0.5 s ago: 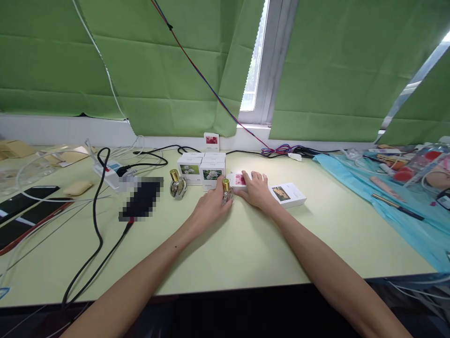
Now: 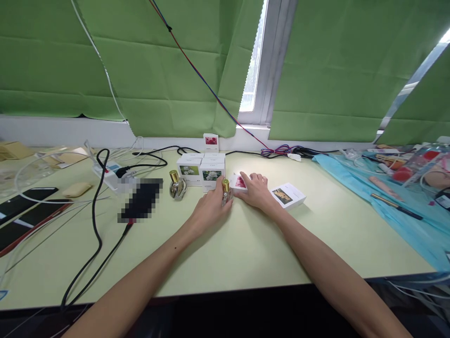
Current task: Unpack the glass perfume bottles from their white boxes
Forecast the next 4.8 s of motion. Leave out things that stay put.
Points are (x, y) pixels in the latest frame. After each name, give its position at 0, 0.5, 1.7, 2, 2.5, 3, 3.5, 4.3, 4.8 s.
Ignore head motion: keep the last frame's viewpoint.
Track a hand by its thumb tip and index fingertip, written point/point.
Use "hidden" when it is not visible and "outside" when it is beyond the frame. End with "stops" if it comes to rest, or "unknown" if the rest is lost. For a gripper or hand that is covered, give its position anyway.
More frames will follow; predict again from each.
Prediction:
white perfume box with red flower picture: (242, 182) (243, 174) (239, 168) (239, 170) (239, 172) stops
left hand: (230, 200)/(225, 178) (231, 197)/(226, 177) (233, 186)/(223, 168) (233, 186)/(228, 168) (237, 194)/(241, 183) (236, 192)/(241, 182) (235, 191)/(238, 178) (236, 192)/(233, 183) (236, 192)/(234, 184)
right hand: (235, 193)/(240, 174) (241, 182)/(250, 165) (233, 179)/(255, 149) (233, 183)/(249, 151) (235, 184)/(241, 154) (236, 183)/(243, 160) (234, 181)/(247, 162) (234, 181)/(247, 166) (235, 182)/(249, 167)

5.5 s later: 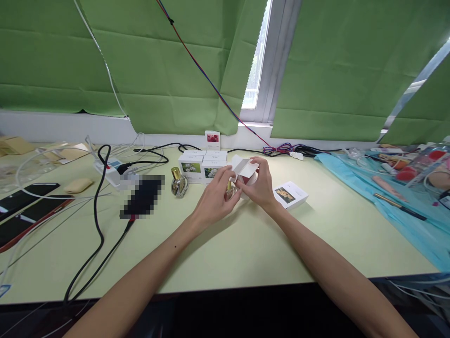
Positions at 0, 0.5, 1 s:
left hand: (239, 191)/(239, 182) (235, 193)/(239, 183) (231, 189)/(230, 178)

